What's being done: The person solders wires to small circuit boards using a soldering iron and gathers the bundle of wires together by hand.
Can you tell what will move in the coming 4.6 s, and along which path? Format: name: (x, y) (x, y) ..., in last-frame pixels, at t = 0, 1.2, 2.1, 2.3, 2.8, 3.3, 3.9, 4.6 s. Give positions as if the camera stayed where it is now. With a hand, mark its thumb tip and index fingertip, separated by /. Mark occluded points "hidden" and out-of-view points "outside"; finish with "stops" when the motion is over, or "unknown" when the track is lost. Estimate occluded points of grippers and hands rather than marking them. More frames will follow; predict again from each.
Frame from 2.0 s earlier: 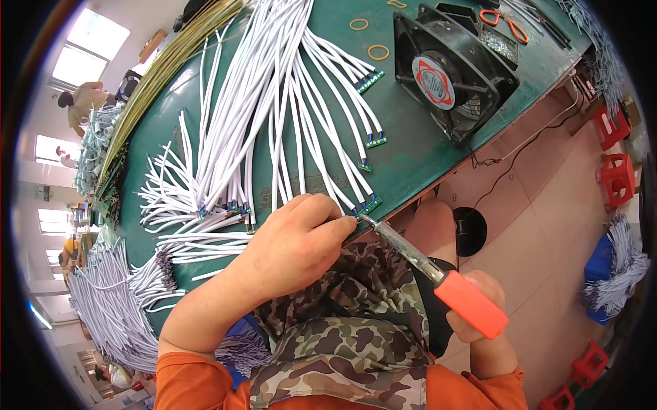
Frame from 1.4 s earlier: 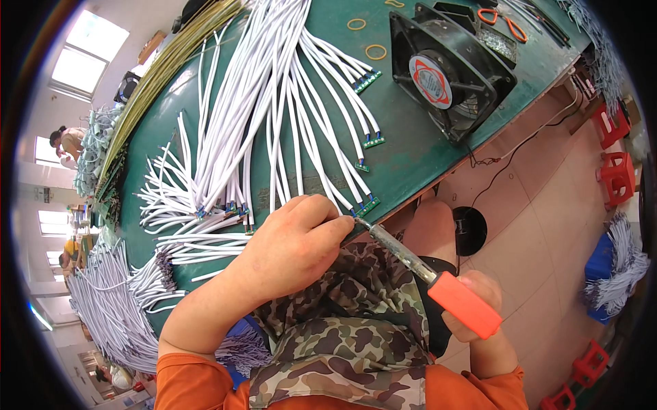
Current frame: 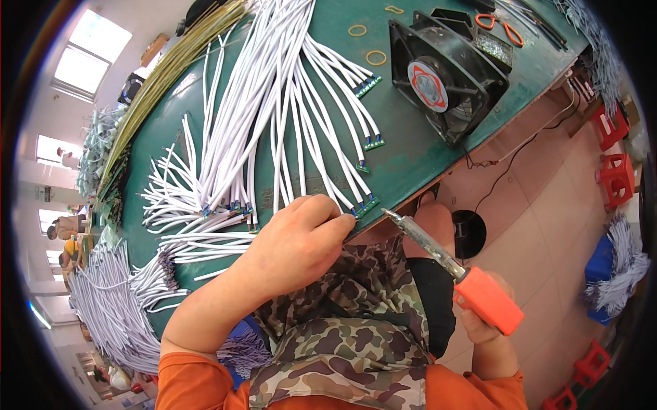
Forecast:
orange-handled soldering iron: (465, 279) (501, 250) (473, 277) (473, 271) (456, 268) (448, 269) (442, 271) (440, 273)
short white wire: hidden (165, 305) (323, 212) hidden hidden hidden hidden hidden
left hand: (331, 237)/(351, 221) (201, 297)/(196, 292) (315, 223)/(323, 205) (331, 222)/(338, 212) (336, 236)/(357, 217) (334, 236)/(359, 218) unknown
right hand: (463, 308)/(463, 296) (492, 297)/(493, 263) (463, 314)/(465, 305) (463, 310)/(465, 302) (456, 305)/(460, 280) (452, 298)/(455, 290) (445, 303)/(464, 265) (444, 308)/(460, 269)

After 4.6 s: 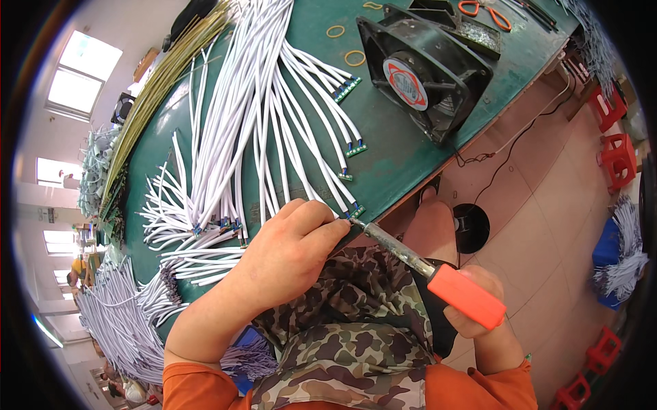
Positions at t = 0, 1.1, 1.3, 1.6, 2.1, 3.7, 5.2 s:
orange-handled soldering iron: (436, 276) (453, 276) (456, 275) (463, 275) (511, 240) (481, 272) (451, 266)
short white wire: hidden hidden hidden hidden (162, 318) (233, 274) hidden
left hand: (324, 247)/(346, 225) (323, 247)/(344, 225) (324, 247)/(345, 224) (327, 245)/(347, 224) (228, 319)/(225, 312) (251, 263)/(260, 247) (332, 231)/(353, 219)
right hand: (443, 311)/(457, 272) (451, 305)/(452, 295) (458, 300)/(459, 295) (462, 309)/(465, 299) (507, 291)/(509, 256) (473, 319)/(475, 292) (453, 298)/(456, 285)

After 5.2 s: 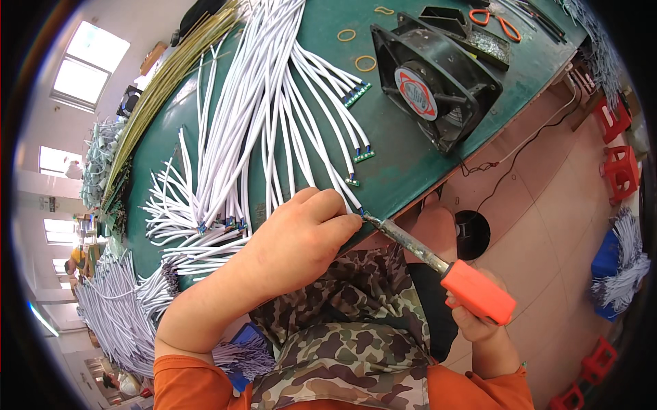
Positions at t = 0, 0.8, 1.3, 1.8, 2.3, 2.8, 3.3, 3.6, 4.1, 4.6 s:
orange-handled soldering iron: (450, 273) (447, 276) (443, 277) (440, 279) (452, 277) (455, 277) (470, 277) (480, 276) (492, 276) (490, 288)
green circuit board strip with white wires: (361, 213) (361, 213) (361, 213) (361, 213) (361, 213) (361, 213) (343, 219) (322, 231) stops
small green circuit board with one white wire: (353, 181) (353, 181) (353, 181) (353, 181) (353, 181) (353, 181) (353, 181) (353, 181) (354, 189) (356, 197)
left hand: (335, 235)/(357, 224) (335, 238)/(356, 222) (335, 238)/(356, 222) (334, 236)/(355, 223) (333, 236)/(352, 223) (335, 234)/(354, 218) (333, 245)/(339, 217) (326, 214)/(329, 187) (340, 200)/(341, 197) (349, 224)/(361, 205)
right hand: (450, 304)/(454, 291) (449, 305)/(452, 297) (447, 307)/(457, 278) (446, 309)/(463, 273) (454, 302)/(457, 294) (455, 305)/(459, 297) (463, 317)/(466, 299) (467, 315)/(469, 307) (476, 315)/(477, 307) (475, 324)/(475, 313)

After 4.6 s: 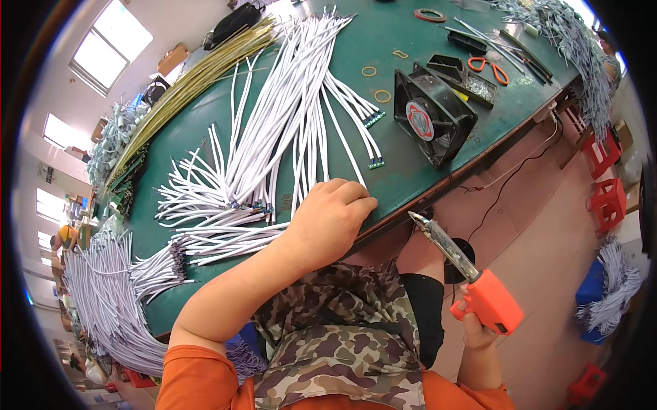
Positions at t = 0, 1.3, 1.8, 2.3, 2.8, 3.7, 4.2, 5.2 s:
orange-handled soldering iron: (476, 279) (495, 246) (482, 262) (473, 281) (466, 270) (440, 268) (438, 266) (430, 270)
short white wire: hidden (160, 293) (165, 302) (327, 219) hidden hidden hidden hidden
left hand: (360, 218)/(371, 204) (202, 281)/(200, 275) (215, 270)/(213, 254) (300, 236)/(318, 217) (330, 213)/(353, 202) (334, 219)/(356, 207) (334, 222)/(356, 208) (336, 223)/(355, 209)
right hand: (465, 310)/(465, 303) (481, 296)/(491, 259) (468, 311)/(480, 275) (458, 329)/(467, 294) (457, 305)/(459, 299) (439, 294)/(442, 287) (437, 293)/(440, 284) (434, 295)/(443, 268)

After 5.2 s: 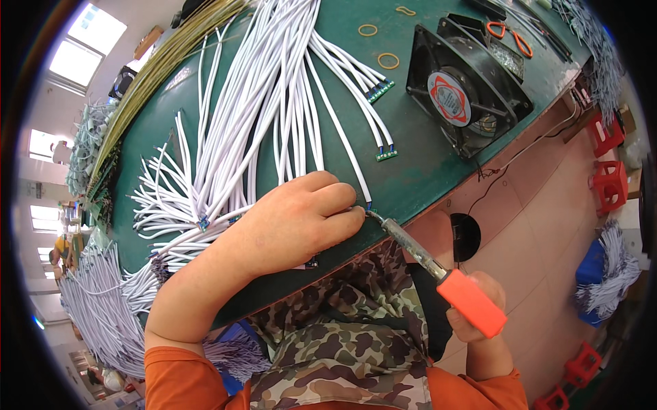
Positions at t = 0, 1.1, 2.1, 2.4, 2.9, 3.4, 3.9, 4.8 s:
orange-handled soldering iron: (447, 280) (448, 279) (446, 280) (445, 281) (471, 283) (469, 283) (475, 285) (504, 258)
right hand: (450, 308)/(461, 278) (448, 309)/(466, 278) (450, 306)/(466, 277) (450, 304)/(466, 277) (460, 307)/(462, 298) (463, 311)/(466, 301) (468, 314)/(472, 302) (492, 303)/(499, 270)

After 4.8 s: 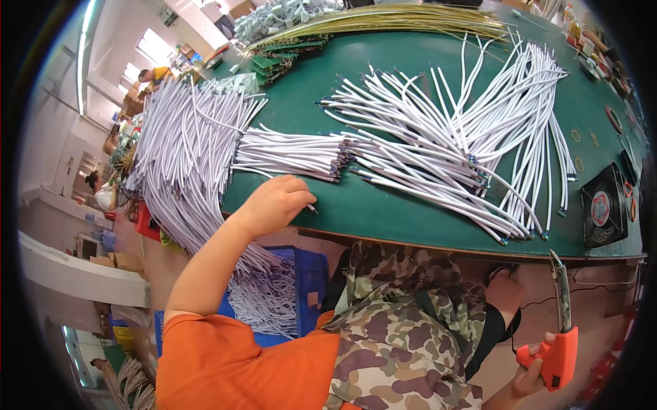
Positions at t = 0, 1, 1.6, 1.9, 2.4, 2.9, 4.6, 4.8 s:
orange-handled soldering iron: (565, 330) (551, 335) (556, 305) (554, 297) (553, 295) (551, 295) (558, 301) (559, 302)
short white wire: (265, 175) (507, 200) hidden hidden hidden hidden (551, 213) (549, 211)
left hand: (304, 208)/(313, 201) (556, 213)/(574, 214) (533, 205)/(550, 213) (533, 208)/(551, 214) (533, 209)/(550, 215) (533, 210)/(550, 215) (540, 203)/(554, 207) (549, 202)/(557, 206)
right hand: (541, 360)/(555, 339) (533, 352)/(534, 351) (542, 327)/(546, 319) (545, 317)/(548, 313) (545, 313)/(548, 310) (545, 314)/(548, 311) (547, 320)/(549, 318) (548, 321)/(550, 319)

